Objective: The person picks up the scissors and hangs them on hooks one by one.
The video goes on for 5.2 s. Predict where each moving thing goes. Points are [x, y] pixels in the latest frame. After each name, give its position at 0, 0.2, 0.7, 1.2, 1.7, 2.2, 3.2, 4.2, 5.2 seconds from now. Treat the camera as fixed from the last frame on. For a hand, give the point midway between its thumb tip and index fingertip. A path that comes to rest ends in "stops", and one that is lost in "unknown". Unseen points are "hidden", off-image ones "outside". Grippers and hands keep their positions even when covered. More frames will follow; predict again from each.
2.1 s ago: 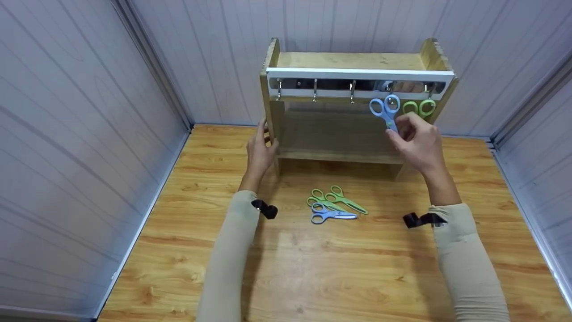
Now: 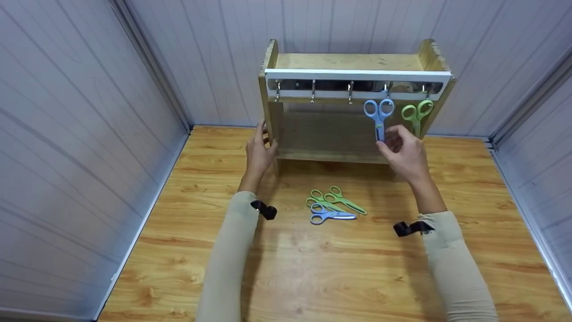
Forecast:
right hand: [379, 137] [378, 137] [378, 137] [380, 140] [380, 145] [376, 151] [356, 168] [350, 181] [344, 195]

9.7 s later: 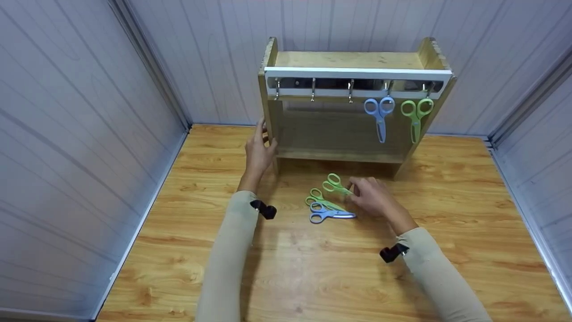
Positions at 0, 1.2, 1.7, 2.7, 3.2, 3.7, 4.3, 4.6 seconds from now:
green scissors: [341, 189] [343, 171] [343, 165] [345, 152] [347, 145] [350, 137] [352, 130] [352, 125]
right hand: [343, 193] [348, 175] [347, 169] [350, 157] [351, 151] [355, 143] [357, 135] [357, 132]

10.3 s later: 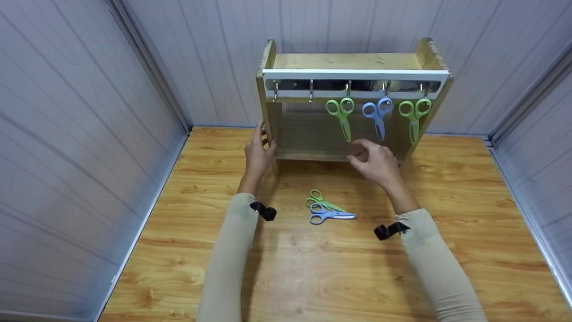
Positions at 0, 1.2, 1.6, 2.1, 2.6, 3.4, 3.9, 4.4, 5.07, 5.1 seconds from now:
right hand: [348, 149] [334, 181] [331, 187] [329, 192] [327, 199] [327, 204] stops

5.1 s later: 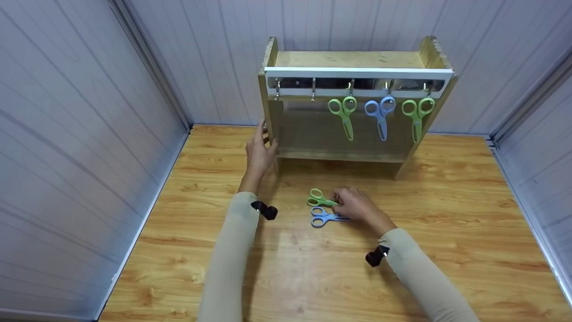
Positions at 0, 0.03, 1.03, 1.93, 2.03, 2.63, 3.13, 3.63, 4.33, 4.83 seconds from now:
green scissors: [324, 201] [324, 201] [324, 200] [326, 189] [326, 188] [326, 182] [326, 176] [327, 170] [324, 160] [324, 154]
right hand: [331, 204] [331, 204] [332, 203] [334, 193] [335, 192] [335, 186] [335, 180] [335, 174] [333, 165] [332, 158]

